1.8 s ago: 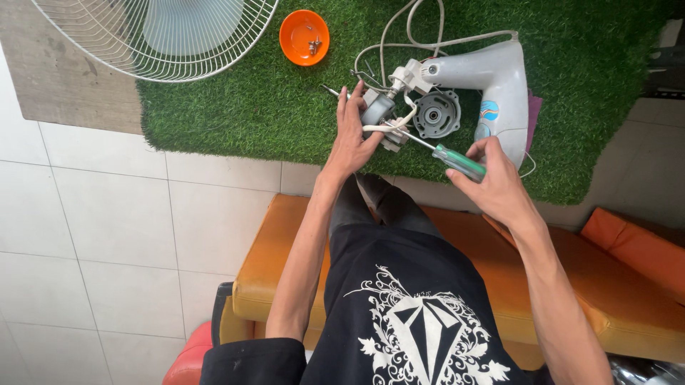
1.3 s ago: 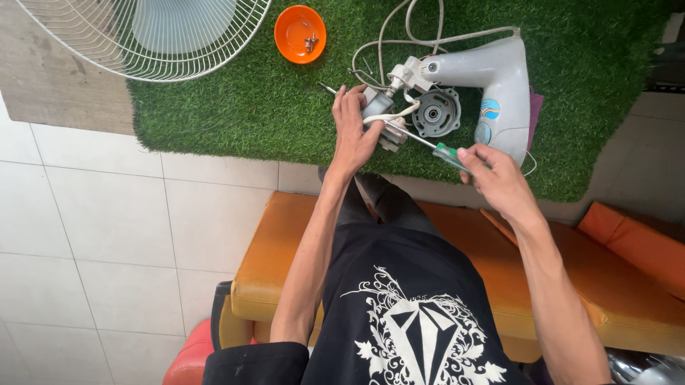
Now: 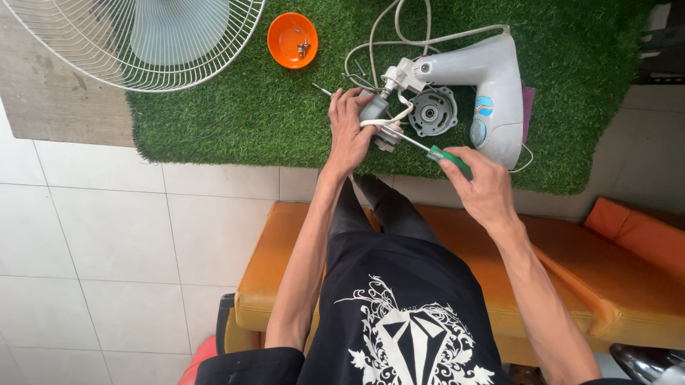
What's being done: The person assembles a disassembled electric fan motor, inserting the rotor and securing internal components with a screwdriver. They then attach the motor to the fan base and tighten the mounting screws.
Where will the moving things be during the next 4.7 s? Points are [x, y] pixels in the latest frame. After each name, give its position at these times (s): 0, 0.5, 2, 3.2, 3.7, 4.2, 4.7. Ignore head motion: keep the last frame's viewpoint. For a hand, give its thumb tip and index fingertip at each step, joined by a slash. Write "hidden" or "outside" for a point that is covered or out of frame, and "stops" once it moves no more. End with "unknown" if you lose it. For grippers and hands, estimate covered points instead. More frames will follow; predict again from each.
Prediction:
green-handled screwdriver: [435, 153] [432, 155] [436, 149] [436, 151] [436, 148] [435, 148] [452, 152]
left hand: [376, 130]/[368, 99] [376, 130]/[368, 101] [374, 126]/[368, 98] [379, 122]/[371, 96] [380, 121]/[369, 94] stops
right hand: [444, 163]/[449, 154] [440, 171]/[453, 155] [453, 143]/[442, 150] [441, 162]/[458, 151] [450, 140]/[442, 159] [436, 161]/[449, 146] [454, 170]/[476, 169]

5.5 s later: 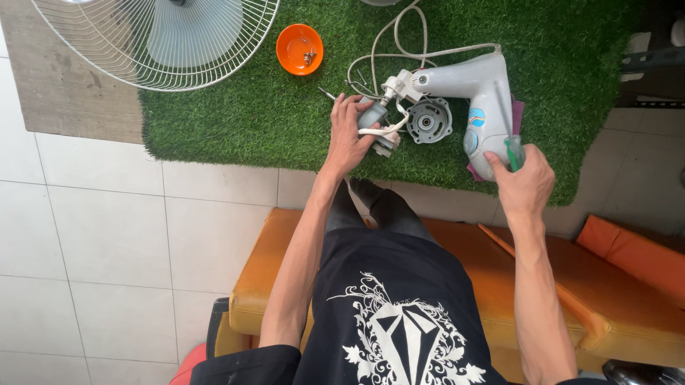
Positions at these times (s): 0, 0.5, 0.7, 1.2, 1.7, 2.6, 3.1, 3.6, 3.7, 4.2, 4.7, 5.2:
green-handled screwdriver: [513, 144] [457, 167] [435, 173] [426, 164] [428, 158] [425, 156] [423, 161] [425, 157] [424, 160] [425, 161] [420, 158] [431, 157]
left hand: [379, 127]/[368, 103] [379, 127]/[367, 103] [383, 127]/[367, 103] [373, 120]/[369, 105] [374, 120]/[370, 106] [374, 117]/[368, 102] [372, 117]/[366, 103] [380, 128]/[371, 96] [379, 129]/[373, 97] [379, 128]/[374, 97] [376, 126]/[371, 95] [376, 119]/[372, 89]
right hand: [486, 156]/[515, 165] [448, 177]/[468, 180] [431, 184]/[451, 180] [431, 173]/[440, 164] [431, 167]/[441, 157] [428, 170]/[442, 157] [434, 155]/[430, 178] [426, 171]/[438, 158] [426, 169]/[436, 163] [434, 162]/[430, 172] [426, 158]/[429, 168] [443, 151]/[437, 174]

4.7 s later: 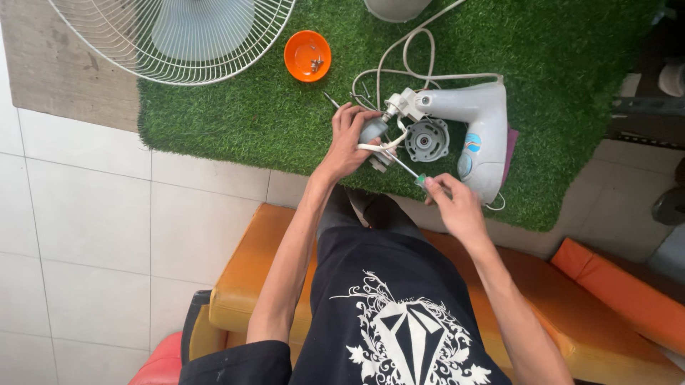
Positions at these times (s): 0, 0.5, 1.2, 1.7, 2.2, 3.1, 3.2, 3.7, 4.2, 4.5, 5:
green-handled screwdriver: [421, 180] [430, 179] [524, 182] [539, 163] [560, 172] [531, 141] [547, 145] [538, 138] [481, 155] [495, 182] [502, 197]
white fan base with black underside: [483, 124] [483, 124] [493, 128] [490, 111] [479, 126] [450, 143] [449, 141] [444, 141] [391, 158] [393, 164] [394, 173]
grey fan motor with shaft: [371, 134] [372, 130] [387, 127] [377, 135] [394, 145] [391, 167] [386, 167] [400, 137] hidden hidden hidden
left hand: [380, 145]/[378, 116] [380, 139]/[379, 110] [391, 140]/[394, 106] [487, 124]/[476, 127] [481, 130]/[479, 124] [437, 173]/[451, 131] [434, 175]/[445, 130] [421, 184]/[429, 125] [399, 134]/[389, 88] [398, 140]/[390, 91] [417, 140]/[418, 92]
right hand: [427, 180]/[428, 189] [442, 175]/[435, 196] [486, 177]/[512, 177] [488, 164]/[510, 152] [567, 189]/[544, 196] [511, 165]/[518, 162] [518, 173]/[519, 164] [478, 166]/[502, 166] [462, 183]/[473, 179] [503, 218]/[526, 195] [519, 220]/[536, 214]

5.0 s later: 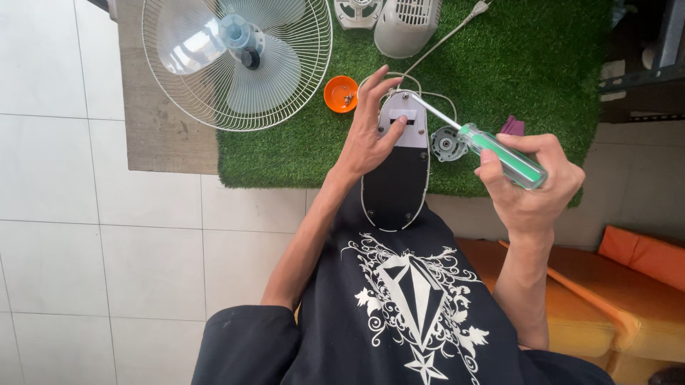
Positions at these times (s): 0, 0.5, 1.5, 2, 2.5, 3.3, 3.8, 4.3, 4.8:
green-handled screwdriver: [470, 135] [466, 127] [457, 88] [448, 75] [474, 80] [493, 88] [498, 150] [516, 195] [480, 172]
white fan base with black underside: [397, 160] [401, 155] [398, 156] [400, 157] [400, 157] [400, 157] [399, 146] [403, 140] [407, 117]
grey fan motor with shaft: hidden hidden hidden hidden hidden hidden hidden [380, 103] [385, 82]
left hand: [403, 121]/[394, 82] [410, 113]/[411, 84] [417, 101]/[417, 83] [419, 99]/[417, 85] [416, 97]/[416, 83] [412, 107]/[403, 79] [400, 152]/[395, 123] [402, 155]/[395, 112] [407, 128]/[403, 93]
right hand: [487, 148]/[503, 144] [480, 139]/[522, 132] [451, 89]/[478, 71] [447, 76]/[474, 24] [488, 81]/[510, 53] [503, 73]/[508, 68] [521, 158]/[530, 148] [544, 212]/[556, 204] [485, 188]/[501, 180]

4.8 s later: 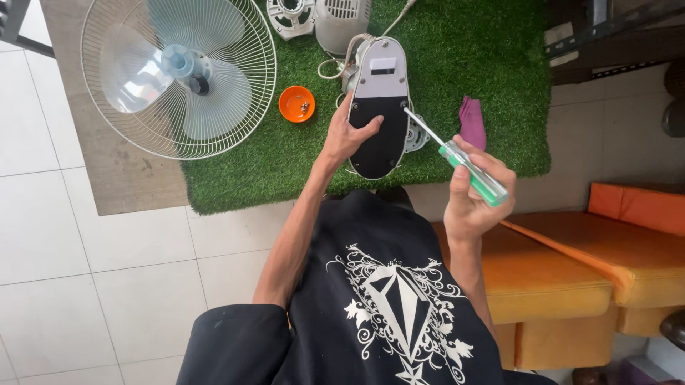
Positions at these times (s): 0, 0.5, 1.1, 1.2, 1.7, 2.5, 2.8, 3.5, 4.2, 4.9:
green-handled screwdriver: [452, 153] [447, 152] [441, 163] [440, 164] [450, 163] [426, 192] [434, 193] [458, 151] [484, 128] [487, 82]
white fan base with black underside: [379, 108] [381, 110] [384, 110] [383, 111] [387, 111] [388, 123] [391, 127] [396, 114] [396, 116] [401, 99]
grey fan motor with shaft: [350, 77] [354, 76] [356, 77] [355, 79] [356, 77] [356, 69] [358, 69] [360, 86] [375, 69] hidden
left hand: [381, 120]/[370, 85] [383, 122]/[370, 89] [384, 124]/[370, 90] [384, 124]/[370, 90] [388, 125]/[374, 91] [397, 134]/[385, 112] [398, 139]/[386, 120] [402, 112]/[392, 92] [402, 109]/[389, 89] [407, 87]/[396, 70]
right hand: [459, 168]/[475, 158] [449, 165]/[466, 154] [438, 183]/[454, 171] [437, 184]/[453, 171] [455, 177]/[466, 172] [440, 201]/[423, 213] [436, 198]/[430, 213] [462, 164]/[484, 157] [502, 112]/[555, 105] [463, 75]/[512, 32]

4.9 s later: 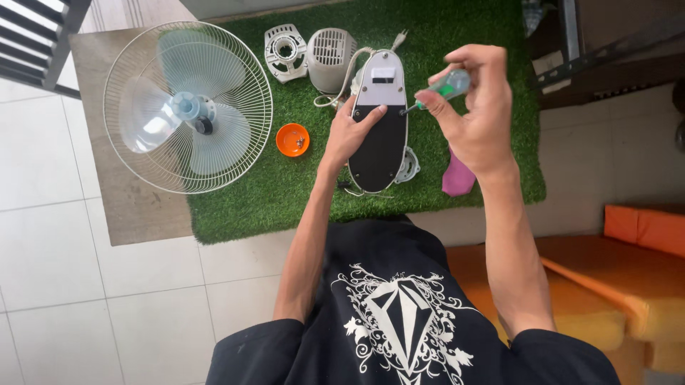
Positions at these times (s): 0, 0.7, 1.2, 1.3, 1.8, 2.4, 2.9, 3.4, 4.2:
green-handled screwdriver: [437, 94] [421, 80] [431, 83] [429, 83] [434, 77] [420, 66] [402, 75] [403, 68] [408, 65]
white fan base with black underside: [378, 120] [372, 113] [373, 115] [374, 115] [360, 104] stops
left hand: [382, 108]/[373, 95] [376, 100]/[369, 91] [374, 100]/[369, 95] [376, 100]/[368, 94] [368, 99]/[384, 78] [395, 106]/[390, 95] [398, 103]/[385, 93] stops
right hand: [416, 89]/[451, 54] [421, 85]/[451, 43] [447, 70]/[475, 44] [437, 75]/[464, 43] [455, 71]/[480, 32] [432, 55]/[451, 11] [389, 83]/[413, 33] [393, 69]/[413, 23] [411, 62]/[434, 9]

